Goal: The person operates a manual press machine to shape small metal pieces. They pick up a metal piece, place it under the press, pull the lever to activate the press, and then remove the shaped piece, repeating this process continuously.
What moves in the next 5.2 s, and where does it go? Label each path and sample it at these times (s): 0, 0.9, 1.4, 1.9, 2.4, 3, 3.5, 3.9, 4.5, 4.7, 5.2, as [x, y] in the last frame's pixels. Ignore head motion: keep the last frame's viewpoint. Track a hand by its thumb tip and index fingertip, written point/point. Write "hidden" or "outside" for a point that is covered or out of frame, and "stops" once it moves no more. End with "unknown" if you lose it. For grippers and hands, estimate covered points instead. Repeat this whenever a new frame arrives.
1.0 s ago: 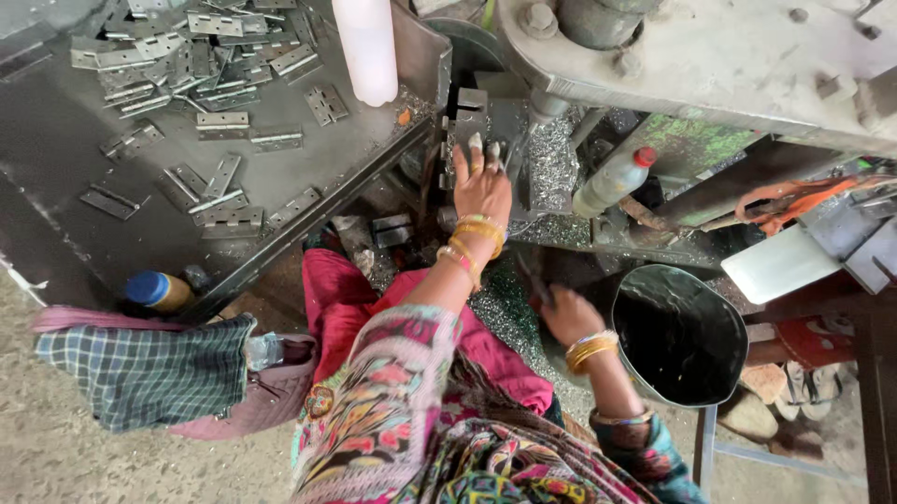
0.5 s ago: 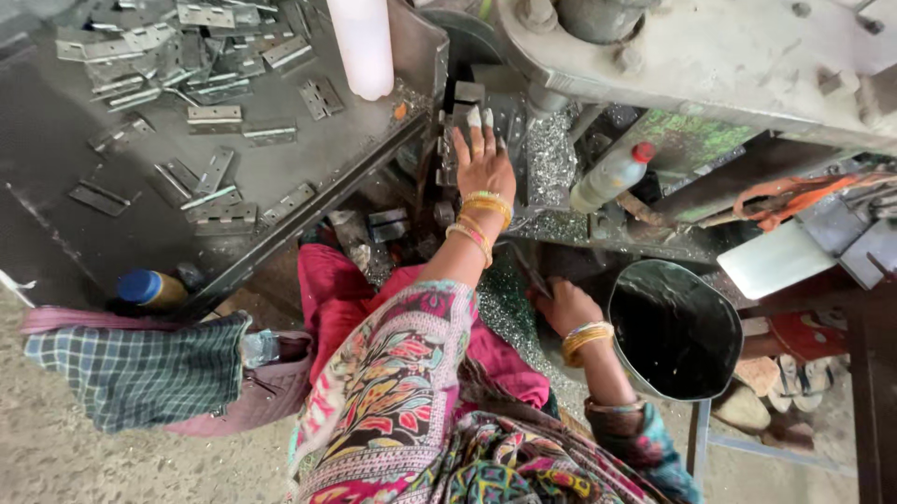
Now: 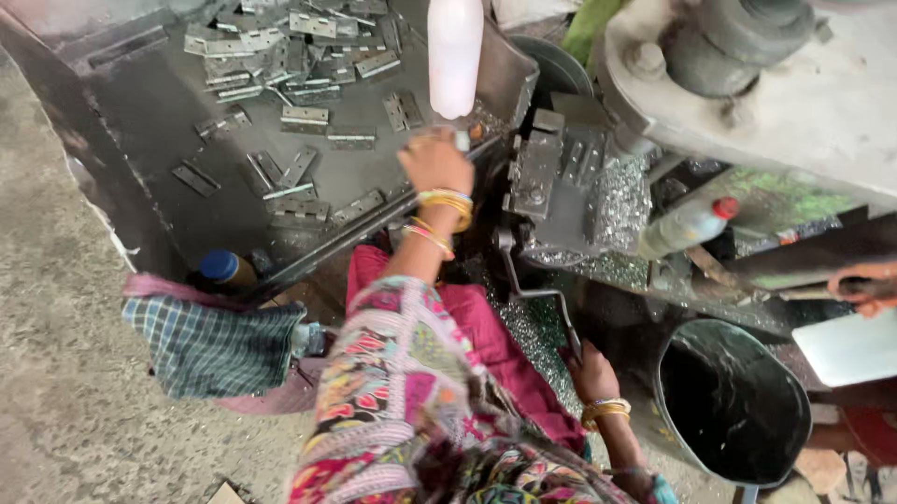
bent metal press lever: [558, 297] [559, 294] [568, 302] [652, 353] [652, 353] [588, 310] [577, 314] [579, 313] [610, 303] [599, 305] [585, 308]
steel hinge: [402, 111] [397, 173] [496, 220] [627, 282] [632, 298] hidden hidden hidden hidden hidden hidden
left hand: [462, 151]/[451, 137] [389, 167]/[391, 167] [559, 222]/[554, 224] [605, 282]/[609, 270] [607, 288]/[608, 279] [564, 235]/[551, 218] [558, 208]/[557, 187] [564, 201]/[565, 189] [557, 252]/[568, 239] [580, 225]/[577, 217] [566, 225]/[554, 218]
right hand: [571, 352]/[583, 347] [562, 343]/[576, 344] [565, 342]/[580, 337] [605, 305]/[598, 296] [619, 313]/[602, 304] [585, 336]/[600, 317] [575, 354]/[589, 353] [569, 356]/[583, 359] [603, 305]/[624, 297] [593, 309]/[616, 298] [581, 334]/[606, 317]

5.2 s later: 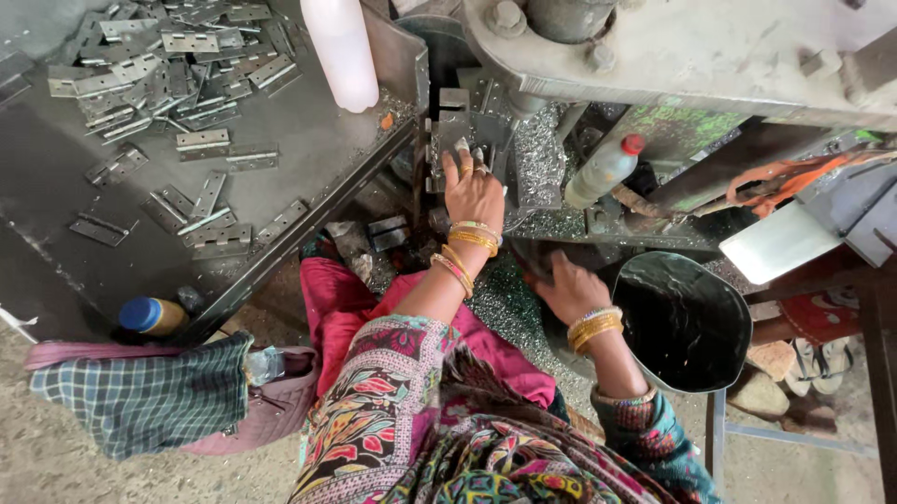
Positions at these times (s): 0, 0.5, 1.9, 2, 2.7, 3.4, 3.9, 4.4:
bent metal press lever: [521, 258] [512, 268] [505, 249] [506, 255] [506, 256] [532, 262] [548, 252] [562, 244]
steel hinge: [203, 143] [203, 143] [269, 157] [274, 158] [331, 123] hidden hidden hidden
steel hinge: [252, 160] [252, 160] [252, 160] [288, 142] [304, 165] [315, 180] hidden hidden
left hand: [494, 183]/[483, 179] [489, 165]/[483, 151] [293, 166]/[271, 157] [315, 171]/[294, 163] [339, 145]/[327, 136] [501, 203]/[492, 186] [488, 193]/[475, 179] [457, 193]/[449, 179]
right hand: [533, 285]/[554, 263] [525, 304]/[542, 304] [535, 307]/[548, 304] [530, 304]/[543, 302] [527, 306]/[540, 303] [529, 297]/[554, 285] [517, 287]/[537, 279] [506, 284]/[528, 274]

